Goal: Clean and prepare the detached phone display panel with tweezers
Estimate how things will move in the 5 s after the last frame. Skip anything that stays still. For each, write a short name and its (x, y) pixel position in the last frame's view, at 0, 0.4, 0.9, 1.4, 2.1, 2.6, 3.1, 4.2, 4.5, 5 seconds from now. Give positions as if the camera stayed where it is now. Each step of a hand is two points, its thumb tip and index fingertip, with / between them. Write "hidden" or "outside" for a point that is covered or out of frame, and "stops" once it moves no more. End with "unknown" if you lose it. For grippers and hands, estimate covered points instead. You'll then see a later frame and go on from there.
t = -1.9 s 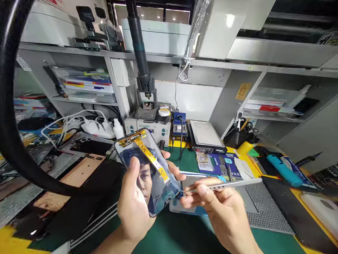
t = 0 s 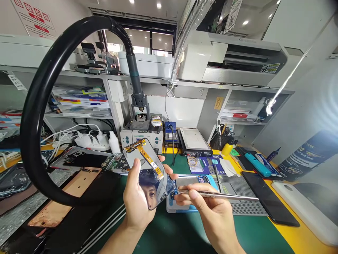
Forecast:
metal tweezers: (217, 195) (217, 198) (211, 191) (211, 193) (211, 196) (210, 198) (209, 201) (219, 209) (216, 205) (216, 207)
right hand: (190, 189)/(187, 189) (190, 192)/(185, 192) (191, 186)/(186, 188) (190, 188)/(185, 190) (189, 190)/(184, 193) (188, 192)/(183, 195) (188, 195)/(182, 196) (189, 193)/(183, 195) (189, 192)/(184, 194) (187, 195)/(183, 197)

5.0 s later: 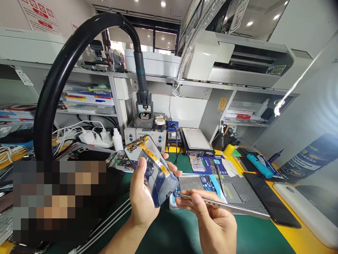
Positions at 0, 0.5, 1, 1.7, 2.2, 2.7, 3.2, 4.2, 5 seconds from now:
phone display panel with orange flex cable: (152, 170) (151, 170) (151, 170) (152, 170) (152, 170) (152, 171) (152, 171) (156, 181) (188, 182)
metal tweezers: (222, 205) (221, 208) (227, 212) (226, 216) (223, 214) (225, 217) (224, 218) (251, 233) (246, 229)
left hand: (142, 157)/(165, 157) (142, 158)/(164, 156) (143, 156)/(163, 157) (143, 155)/(163, 156) (144, 156)/(163, 156) (144, 157)/(163, 157) (143, 157)/(162, 157) (159, 170)/(167, 167) (195, 167)/(195, 170)
right hand: (193, 193)/(188, 195) (191, 196)/(186, 199) (196, 193)/(191, 193) (191, 195)/(187, 194) (192, 194)/(187, 194) (192, 196)/(188, 194) (191, 197)/(186, 195) (221, 224)/(214, 228) (223, 224)/(217, 228)

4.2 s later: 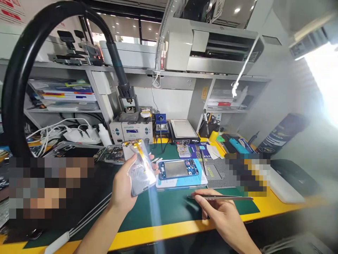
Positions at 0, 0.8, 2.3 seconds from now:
phone display panel with orange flex cable: (139, 167) (170, 165) (173, 168)
metal tweezers: (221, 198) (218, 197) (226, 190)
left hand: (140, 156)/(149, 154) (176, 151)/(177, 154) (183, 174)/(184, 187)
right hand: (197, 196)/(193, 200) (200, 195)/(195, 200) (205, 186)/(197, 189)

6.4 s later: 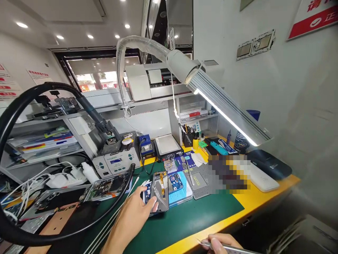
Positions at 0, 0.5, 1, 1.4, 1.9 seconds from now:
metal tweezers: hidden (188, 204) (177, 203) (177, 201) (165, 205)
left hand: (153, 194)/(149, 189) (151, 196)/(150, 198) (142, 198)/(143, 205) (136, 202)/(138, 211) (124, 197)/(142, 198)

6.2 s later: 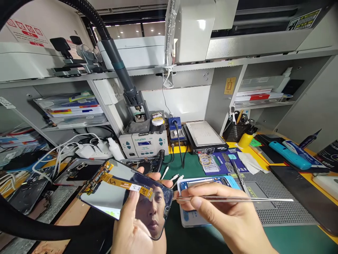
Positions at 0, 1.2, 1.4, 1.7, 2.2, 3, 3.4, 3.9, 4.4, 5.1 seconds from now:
metal tweezers: (232, 200) (228, 201) (224, 195) (219, 190) (220, 190) (228, 200) (227, 201) (224, 195) (218, 190) (226, 194)
left hand: (160, 191)/(140, 173) (153, 186)/(137, 173) (156, 187)/(138, 174) (153, 187)/(139, 173) (155, 187)/(137, 174) (153, 186)/(137, 173) (155, 190)/(137, 182) (151, 188)/(137, 177) (145, 189)/(138, 174) (142, 188)/(139, 173)
right hand: (191, 199)/(186, 198) (188, 194)/(185, 192) (191, 190)/(187, 189) (193, 184)/(188, 186) (194, 187)/(188, 189) (191, 194)/(186, 193) (191, 194)/(186, 196) (193, 191)/(188, 192) (192, 187)/(187, 190) (195, 192)/(189, 193)

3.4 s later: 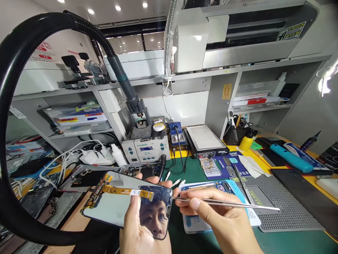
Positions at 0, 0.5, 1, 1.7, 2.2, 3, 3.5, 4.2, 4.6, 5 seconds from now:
phone display panel with orange flex cable: (129, 203) (129, 203) (130, 203) (132, 202) (136, 194) (144, 190) (143, 192) (136, 196) (130, 201) (128, 202)
metal tweezers: (225, 204) (223, 199) (217, 193) (225, 197) (223, 195) (220, 192) (218, 191) (229, 192) (236, 214) (237, 218)
left hand: (157, 195)/(140, 187) (153, 192)/(140, 182) (147, 193)/(141, 179) (145, 193)/(142, 178) (141, 186)/(145, 175) (164, 188)/(160, 173) (157, 189)/(156, 170) (146, 191)/(147, 174) (140, 195)/(140, 180) (139, 195)/(139, 182)

